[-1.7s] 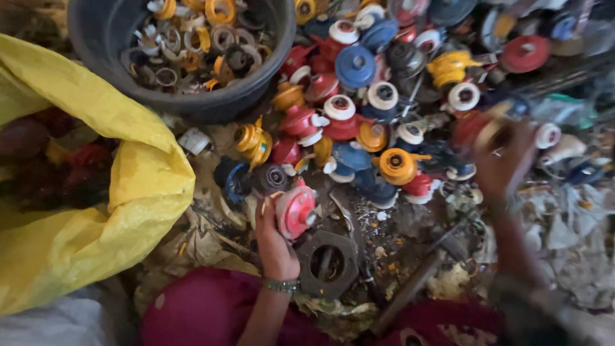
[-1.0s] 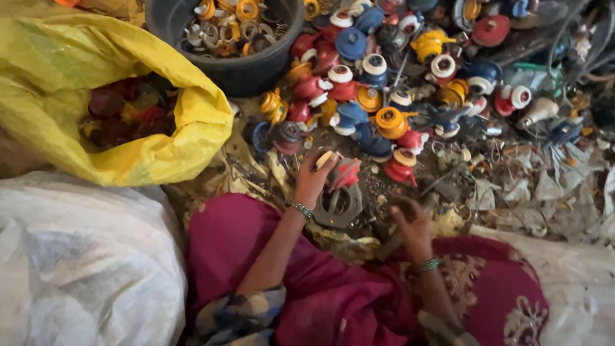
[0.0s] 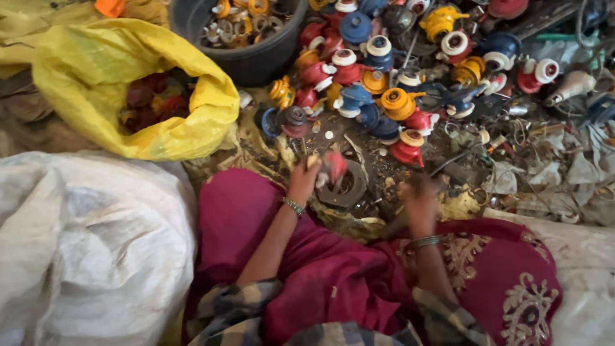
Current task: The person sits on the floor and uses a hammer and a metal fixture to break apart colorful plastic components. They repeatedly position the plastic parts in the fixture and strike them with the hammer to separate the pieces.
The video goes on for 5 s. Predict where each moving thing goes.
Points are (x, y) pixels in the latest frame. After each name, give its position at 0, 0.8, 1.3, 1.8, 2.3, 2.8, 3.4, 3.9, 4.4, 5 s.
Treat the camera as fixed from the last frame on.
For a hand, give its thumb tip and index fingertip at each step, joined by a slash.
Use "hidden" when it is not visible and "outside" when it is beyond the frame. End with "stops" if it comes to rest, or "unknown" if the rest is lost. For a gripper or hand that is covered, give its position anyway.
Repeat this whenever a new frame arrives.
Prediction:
red gas regulator body: (330, 167) (325, 158) (330, 160) (331, 159) (328, 158) (331, 159) (332, 161) (327, 156) (326, 158) (318, 150)
hammer with wooden handle: (399, 221) (422, 209) (421, 194) (369, 178) (388, 167) (408, 156) (406, 145) (368, 195) (397, 245) (375, 255)
left hand: (318, 160)/(320, 160) (318, 158)/(312, 155) (326, 162)/(317, 149) (326, 163)/(318, 154) (324, 161)/(315, 150) (326, 161)/(317, 155) (326, 161)/(315, 152) (322, 161)/(316, 153) (317, 155)/(314, 153) (302, 150)/(306, 147)
right hand: (405, 187)/(413, 178) (437, 183)/(431, 183) (392, 216)/(418, 201) (358, 205)/(383, 179) (368, 200)/(395, 174) (383, 191)/(404, 175) (390, 173)/(421, 155) (365, 211)/(377, 196) (396, 257)/(402, 239) (420, 198)/(421, 188)

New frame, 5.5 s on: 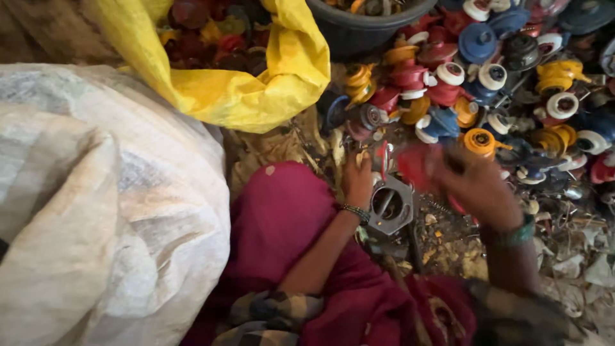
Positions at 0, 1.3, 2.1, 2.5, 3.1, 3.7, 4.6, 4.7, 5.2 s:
red gas regulator body: (379, 160) (375, 156) (378, 151) (381, 154) (397, 194) (369, 170) (367, 167) (366, 172) (364, 171)
hammer with wooden handle: (404, 293) (404, 293) (404, 293) (404, 293) (404, 293) (414, 322) (401, 227) (401, 224) (397, 220)
left hand: (365, 158)/(362, 155) (361, 154)/(362, 156) (362, 150)/(356, 146) (368, 156)/(360, 142) (379, 170)/(386, 163) (355, 156)/(352, 156) (357, 159)/(355, 162) (357, 155)/(356, 158) (363, 161)/(357, 158)
right hand: (428, 168)/(434, 168) (422, 185)/(428, 174) (422, 184)/(422, 178) (431, 168)/(440, 144) (420, 204)/(435, 186) (398, 270)/(391, 273) (386, 220)/(410, 202) (386, 220)/(409, 203) (381, 220)/(406, 196)

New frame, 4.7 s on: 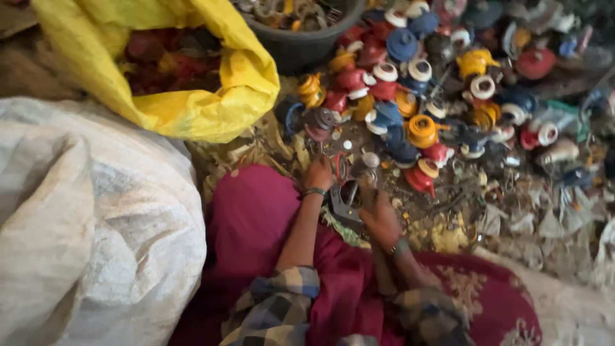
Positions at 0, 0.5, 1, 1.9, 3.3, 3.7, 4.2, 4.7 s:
red gas regulator body: (337, 167) (335, 167) (332, 164) (347, 149) (339, 144) (337, 142) stops
hammer with wooden handle: (371, 202) (367, 200) (366, 188) (390, 206) stops
left hand: (326, 153)/(326, 157) (332, 157)/(327, 156) (331, 165)/(325, 166) (325, 140)/(338, 141) (317, 142)/(329, 141) (315, 140)/(328, 138) (313, 141)/(323, 137) (313, 141)/(323, 138)
right hand: (359, 203)/(377, 184) (354, 204)/(372, 178) (358, 197)/(373, 181) (366, 202)/(363, 194) (351, 194)/(351, 191) (350, 196)/(349, 190) (351, 195)/(353, 195) (346, 194)/(347, 190)

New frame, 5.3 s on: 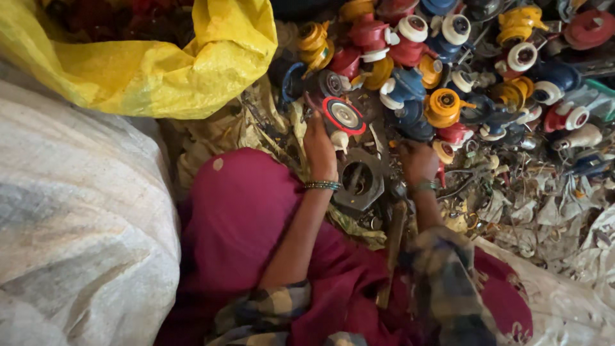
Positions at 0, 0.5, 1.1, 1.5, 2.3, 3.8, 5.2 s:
red gas regulator body: (342, 118) (344, 120) (346, 120) (342, 119) (351, 126) (372, 184) (382, 186)
left hand: (315, 116)/(328, 114) (317, 117)/(327, 113) (318, 117)/(327, 111) (314, 117)/(326, 111) (319, 120)/(331, 114) (362, 159)/(368, 163) (385, 170)/(379, 166)
right hand: (403, 146)/(402, 143) (416, 146)/(410, 144) (366, 140)/(373, 137) (376, 141)/(380, 136) (396, 178)/(405, 151) (389, 199)/(385, 194) (385, 200)/(382, 199)

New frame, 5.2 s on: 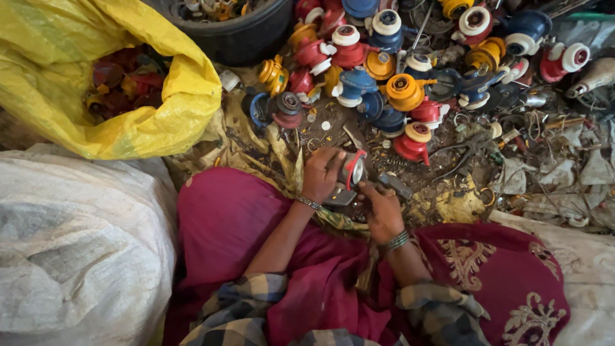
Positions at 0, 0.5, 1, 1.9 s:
red gas regulator body: (352, 170) (348, 163) (345, 167) (337, 173)
black and silver diaphragm disc: (357, 171) (352, 163) (349, 168) (341, 188)
left hand: (341, 154)/(341, 152) (334, 147)/(334, 144) (331, 149)/(330, 146) (324, 156)/(329, 156)
right hand: (363, 183)/(361, 183) (356, 183)/(357, 174) (346, 186)/(349, 184) (340, 210)/(342, 206)

